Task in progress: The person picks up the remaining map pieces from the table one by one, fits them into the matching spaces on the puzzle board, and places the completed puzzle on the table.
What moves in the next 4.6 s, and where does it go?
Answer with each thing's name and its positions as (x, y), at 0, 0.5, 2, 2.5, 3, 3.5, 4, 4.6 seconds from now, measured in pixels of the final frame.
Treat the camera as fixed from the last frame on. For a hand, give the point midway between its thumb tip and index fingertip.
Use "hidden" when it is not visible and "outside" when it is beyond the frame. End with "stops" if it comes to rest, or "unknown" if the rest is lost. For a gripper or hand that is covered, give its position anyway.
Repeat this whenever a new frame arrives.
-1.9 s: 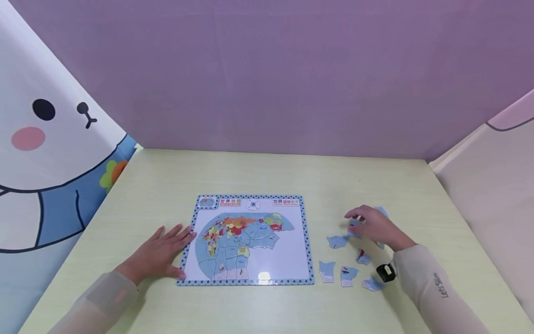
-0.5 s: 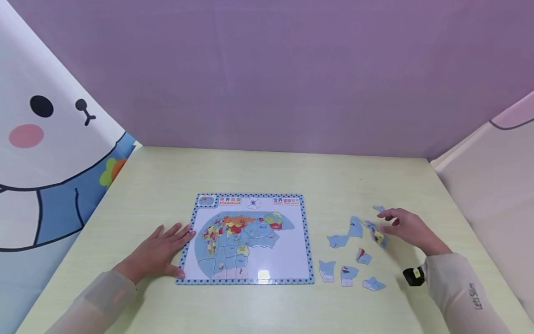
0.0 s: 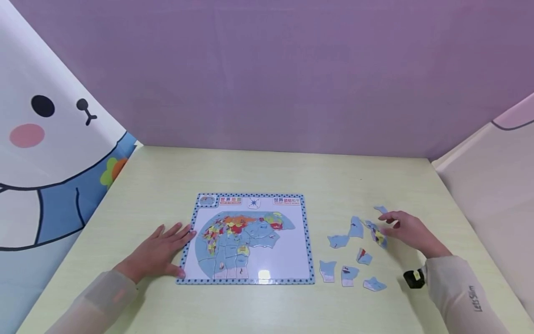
right hand: (379, 227) (377, 230) (374, 232) (370, 230) (357, 227) (351, 227) (352, 225) (352, 222)

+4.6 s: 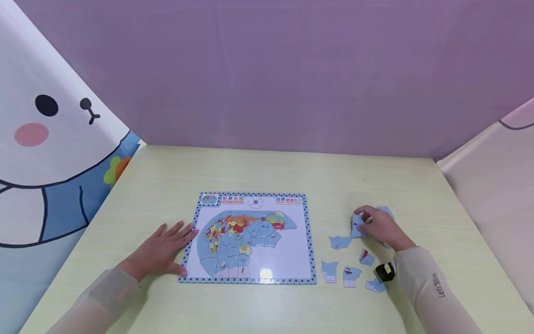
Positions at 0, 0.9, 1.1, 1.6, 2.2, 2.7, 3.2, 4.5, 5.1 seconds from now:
tall light blue ocean puzzle piece: (357, 226) (358, 226) (357, 226) (359, 228) (355, 230) (349, 231) (339, 232) (326, 232) (324, 231)
right hand: (355, 222) (356, 220) (357, 219) (359, 221) (356, 223) (349, 222) (340, 223) (328, 222) (325, 221)

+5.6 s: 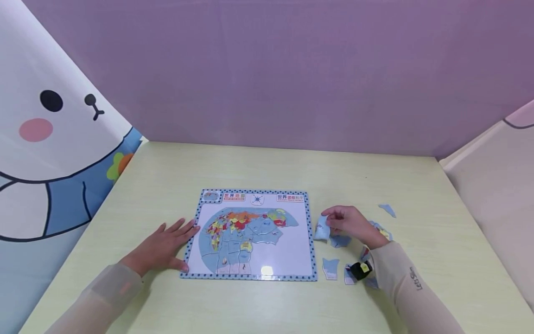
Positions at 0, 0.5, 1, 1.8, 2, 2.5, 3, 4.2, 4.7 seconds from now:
blue puzzle piece with white edge: (330, 268) (330, 268) (330, 268) (330, 268) (330, 268) (330, 268) (328, 268) (324, 262) (315, 254)
right hand: (322, 220) (322, 218) (323, 214) (329, 238) (329, 255) (328, 267) (327, 272) (321, 259) (314, 251)

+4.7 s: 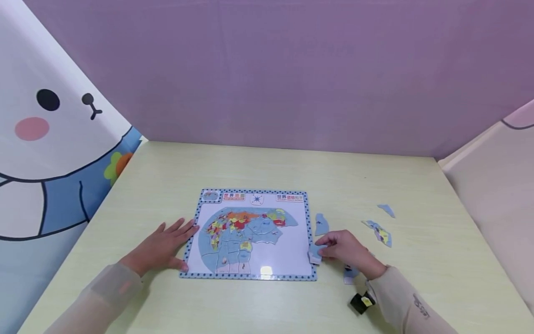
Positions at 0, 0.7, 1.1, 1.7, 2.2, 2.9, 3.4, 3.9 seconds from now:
blue puzzle piece with white edge: (315, 253) (303, 251) (296, 251) (283, 254) (280, 257) (274, 259) (267, 261) (262, 260)
right hand: (315, 251) (304, 247) (297, 246) (284, 250) (280, 252) (273, 254) (268, 255) (261, 256)

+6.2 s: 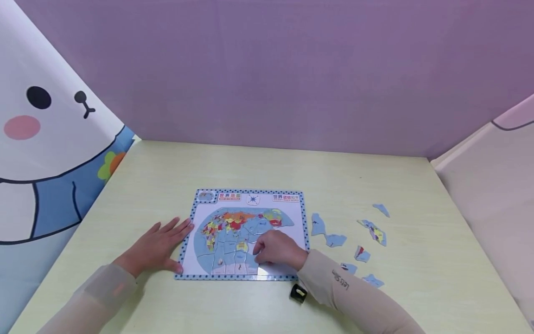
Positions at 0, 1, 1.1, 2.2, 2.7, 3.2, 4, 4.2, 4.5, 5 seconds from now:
right hand: (253, 262) (253, 262) (253, 262) (253, 265) (269, 258) (290, 251) (319, 236) (323, 233) (329, 234) (338, 236)

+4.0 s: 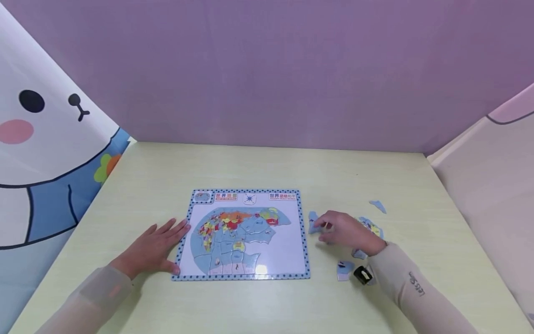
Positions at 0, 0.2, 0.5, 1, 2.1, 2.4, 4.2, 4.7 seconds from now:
right hand: (315, 234) (320, 231) (326, 232) (335, 233) (337, 236) (334, 238) stops

